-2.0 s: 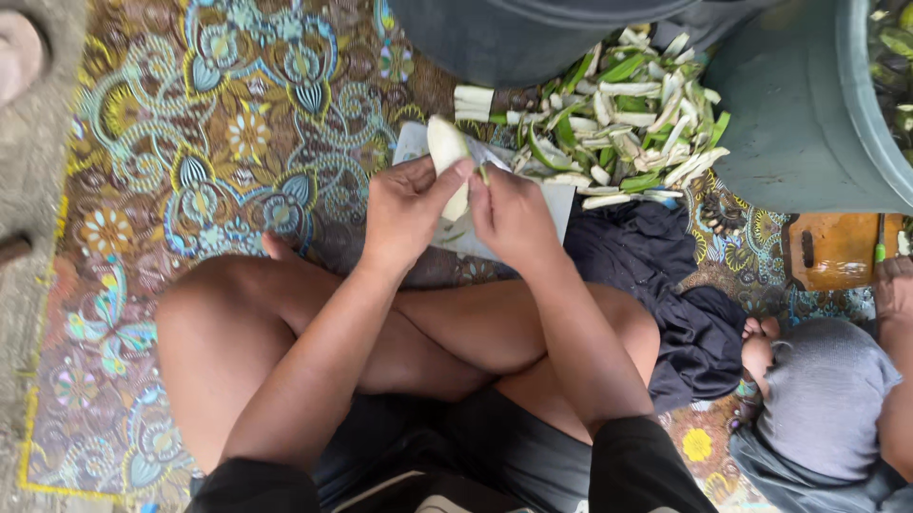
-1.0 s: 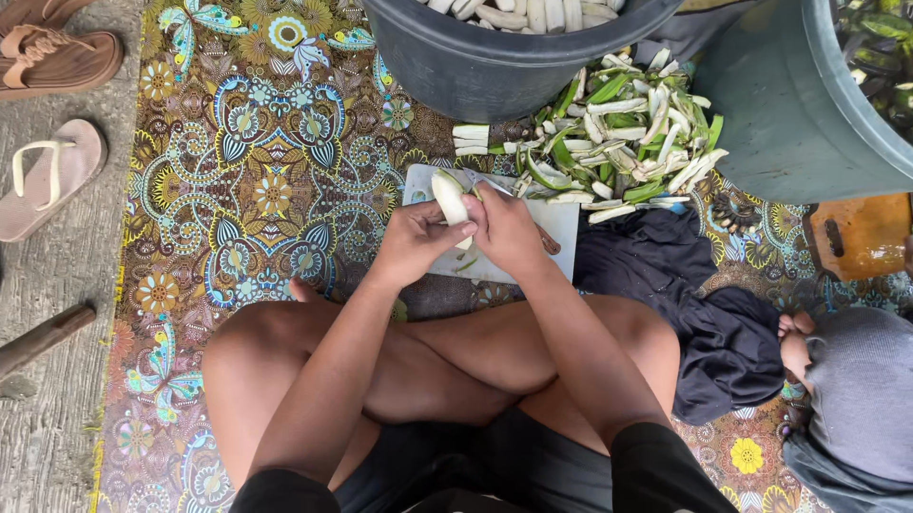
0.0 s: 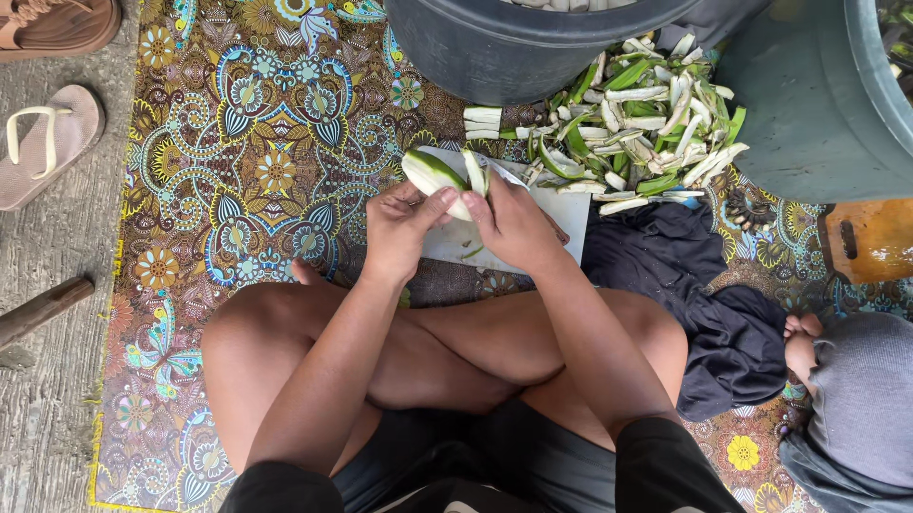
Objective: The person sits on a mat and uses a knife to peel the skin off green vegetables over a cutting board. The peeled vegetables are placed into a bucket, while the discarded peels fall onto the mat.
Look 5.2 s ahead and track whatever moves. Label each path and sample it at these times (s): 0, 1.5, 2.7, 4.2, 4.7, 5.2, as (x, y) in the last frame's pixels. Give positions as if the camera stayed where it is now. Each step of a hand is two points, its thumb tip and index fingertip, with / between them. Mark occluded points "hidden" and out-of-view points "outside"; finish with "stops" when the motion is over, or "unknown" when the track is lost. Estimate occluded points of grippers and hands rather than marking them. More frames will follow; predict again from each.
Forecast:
pale, mostly peeled banana: (439, 184) (456, 205) (447, 193) (475, 181) (481, 195) (479, 196)
left hand: (453, 187)/(446, 180) (464, 205)/(461, 200) (449, 176)/(459, 196) (493, 228)/(467, 152) (497, 243)/(475, 168) (490, 239)/(473, 170)
right hand: (465, 189)/(473, 182) (479, 195)/(478, 212) (472, 194)/(463, 160) (486, 182)/(490, 171) (479, 195)/(496, 192) (500, 177)/(496, 194)

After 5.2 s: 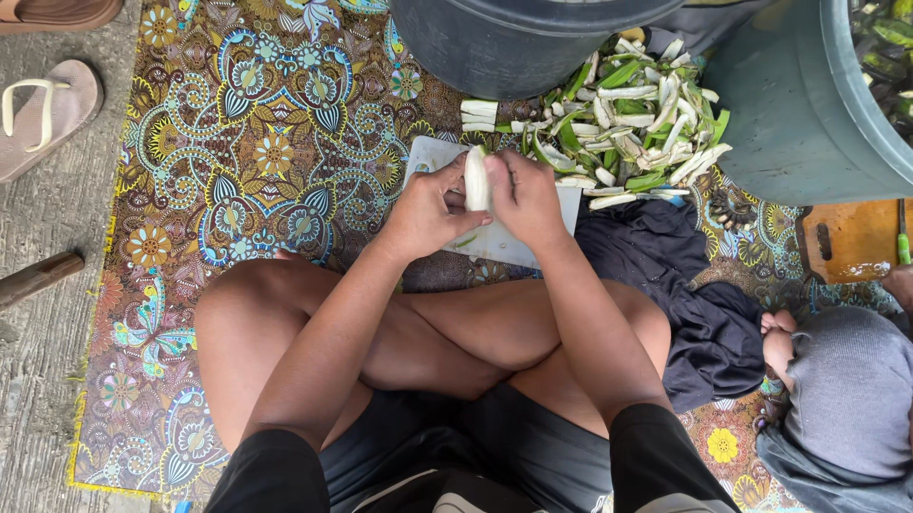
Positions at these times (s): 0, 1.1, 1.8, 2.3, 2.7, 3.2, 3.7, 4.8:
pale, mostly peeled banana: (476, 178) (422, 143) (442, 146) outside hidden hidden hidden hidden
left hand: (486, 220)/(471, 153) (443, 153)/(438, 135) (454, 162)/(453, 166) (470, 172)/(475, 164) (478, 203)/(480, 194) (469, 198)/(465, 188) (469, 198)/(466, 188) (486, 152)/(484, 147)
right hand: (497, 159)/(492, 177) (557, 159)/(568, 150) (468, 174)/(468, 155) outside (490, 19)/(509, 18) outside outside (660, 68)/(635, 83)

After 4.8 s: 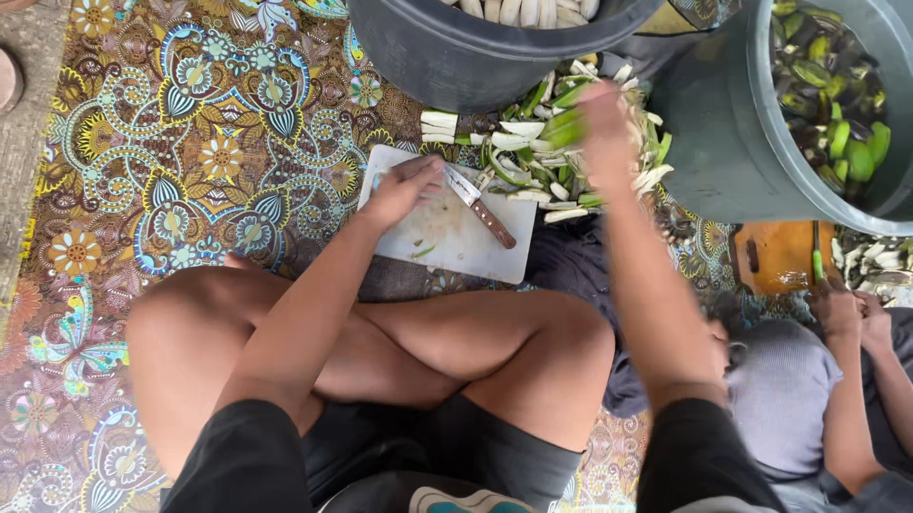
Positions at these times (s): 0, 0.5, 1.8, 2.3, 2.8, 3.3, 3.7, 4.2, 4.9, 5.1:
green unpeeled banana: (566, 127) (416, 170) (396, 125) (416, 132) (419, 135) (422, 140) (426, 142) (437, 152) (441, 157) (441, 161)
wooden-handled knife: (475, 202) (475, 200) (489, 150) (464, 185) (464, 185) (468, 184) (475, 179) stops
left hand: (439, 163)/(439, 157) (419, 185)/(424, 158) (377, 135)/(386, 132) (398, 145)/(406, 136) (410, 143)/(420, 129) (419, 152)/(418, 134) (430, 153)/(423, 133) (427, 165)/(426, 140) (426, 165)/(421, 139) (429, 160)/(428, 137)
right hand: (603, 92)/(581, 104) (473, 206)/(485, 191) (501, 179)/(476, 189) (482, 223)/(448, 236) (486, 225)/(451, 239) (484, 224)/(453, 243) (490, 218)/(460, 238) (493, 217)/(461, 242) (491, 215)/(464, 249) (493, 222)/(465, 253)

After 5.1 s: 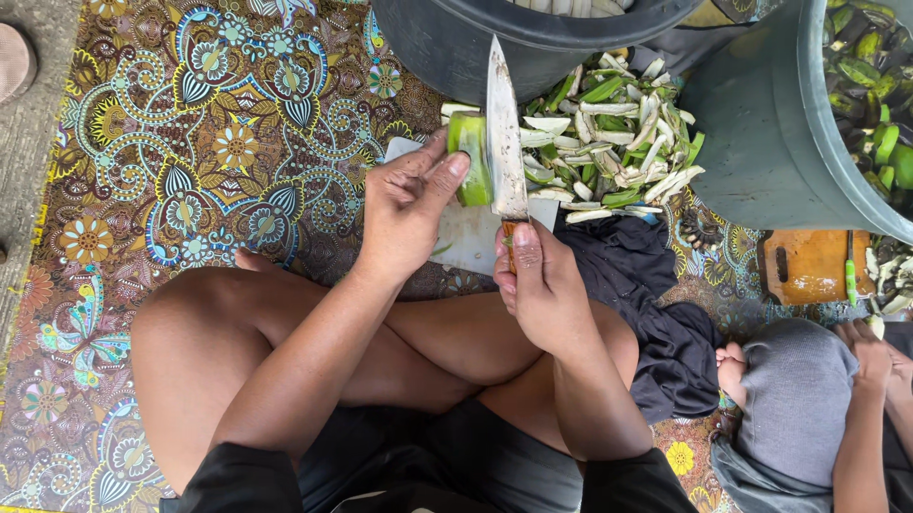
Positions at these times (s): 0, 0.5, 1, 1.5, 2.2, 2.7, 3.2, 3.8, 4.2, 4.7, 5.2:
green unpeeled banana: (471, 157) (453, 145) (454, 149) (423, 122) (436, 143) (419, 119) (428, 125) (446, 145) (435, 150) (449, 184) (396, 110)
wooden-handled knife: (509, 185) (499, 187) (501, 177) (471, 188) (485, 189) (472, 193) (470, 185) (466, 188) (457, 196) (491, 222) (492, 196)
left hand: (459, 156)/(458, 130) (442, 146)/(443, 129) (445, 150)/(446, 124) (413, 126)/(416, 100) (421, 144)/(415, 111) (401, 122)/(397, 96) (404, 129)/(400, 103) (433, 156)/(441, 98) (412, 158)/(415, 93) (437, 213)/(422, 147) (356, 113)/(408, 90)
right hand: (526, 224)/(494, 256) (525, 220)/(500, 261) (528, 203)/(508, 253) (493, 223)/(479, 262) (512, 220)/(495, 269) (496, 222)/(479, 270) (494, 222)/(474, 269) (484, 239)/(472, 239) (476, 250)/(470, 234) (511, 269)/(483, 283) (479, 201)/(499, 223)

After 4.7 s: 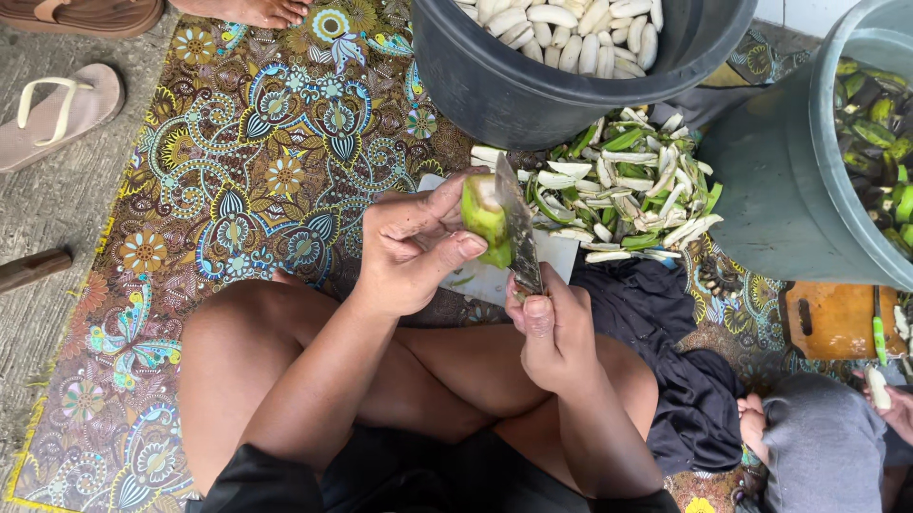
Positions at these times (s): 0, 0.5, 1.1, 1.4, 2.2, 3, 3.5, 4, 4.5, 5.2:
green unpeeled banana: (486, 218) (446, 153) (438, 158) (459, 164) (494, 196) (497, 208) (494, 210) (509, 209) (501, 216) (468, 188)
wooden-handled knife: (522, 254) (517, 233) (520, 221) (508, 234) hidden hidden hidden hidden hidden (504, 234)
left hand: (474, 243)/(466, 184) (413, 154)/(457, 137) (425, 159)/(439, 154) (448, 163)/(462, 140) (504, 194)/(490, 178) (503, 201)/(502, 202) (506, 207)/(496, 195) (509, 218)/(492, 185) (507, 224)/(492, 191) (476, 173)/(485, 175)
right hand: (539, 296)/(511, 310) (505, 237)/(523, 259) (515, 228)/(528, 240) (505, 235)/(519, 256) (512, 231)/(518, 240) (508, 247)/(514, 244) (520, 244)/(513, 251) (522, 249)/(526, 262) (525, 246)/(519, 263) (534, 204)/(537, 230)

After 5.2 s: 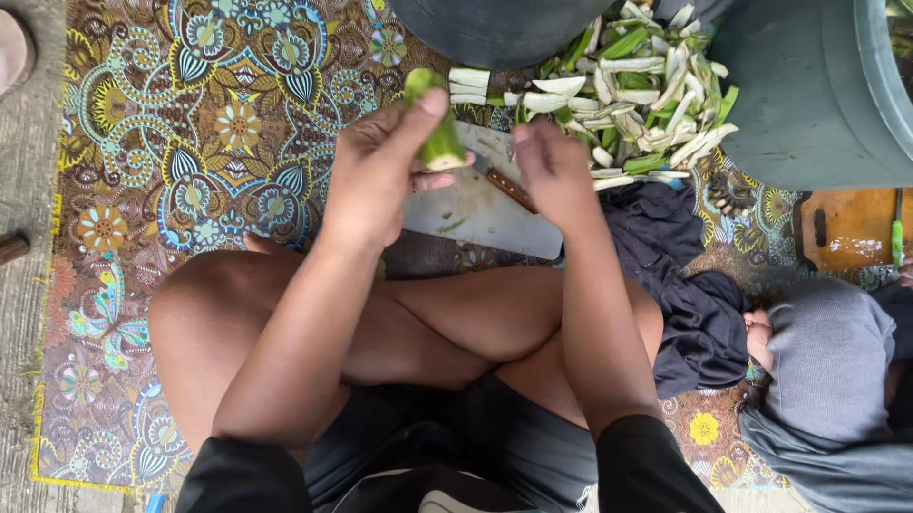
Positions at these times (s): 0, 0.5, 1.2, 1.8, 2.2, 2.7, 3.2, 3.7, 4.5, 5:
green unpeeled banana: (434, 121) (389, 103) (373, 77) (383, 78) (405, 109) (412, 102) (397, 94) (395, 85) (340, 64) (394, 77)
wooden-handled knife: (488, 171) (486, 166) (461, 139) (454, 164) (463, 168) (465, 145) (447, 156) (517, 179) (503, 174) (459, 170)
left hand: (440, 102)/(455, 103) (355, 89)/(402, 95) (345, 68)/(381, 74) (358, 86)/(378, 49) (402, 131)/(389, 77) (426, 108)/(414, 65) (387, 91)/(395, 55) (375, 94)/(403, 74) (316, 67)/(347, 53) (362, 101)/(380, 92)
right hand: (520, 132)/(525, 163) (496, 186)/(511, 172) (509, 205)/(487, 163) (494, 218)/(484, 176) (512, 231)/(492, 190) (502, 219)/(488, 177) (483, 213)/(476, 174) (533, 217)/(529, 164) (510, 183)/(516, 171) (495, 209)/(500, 172)

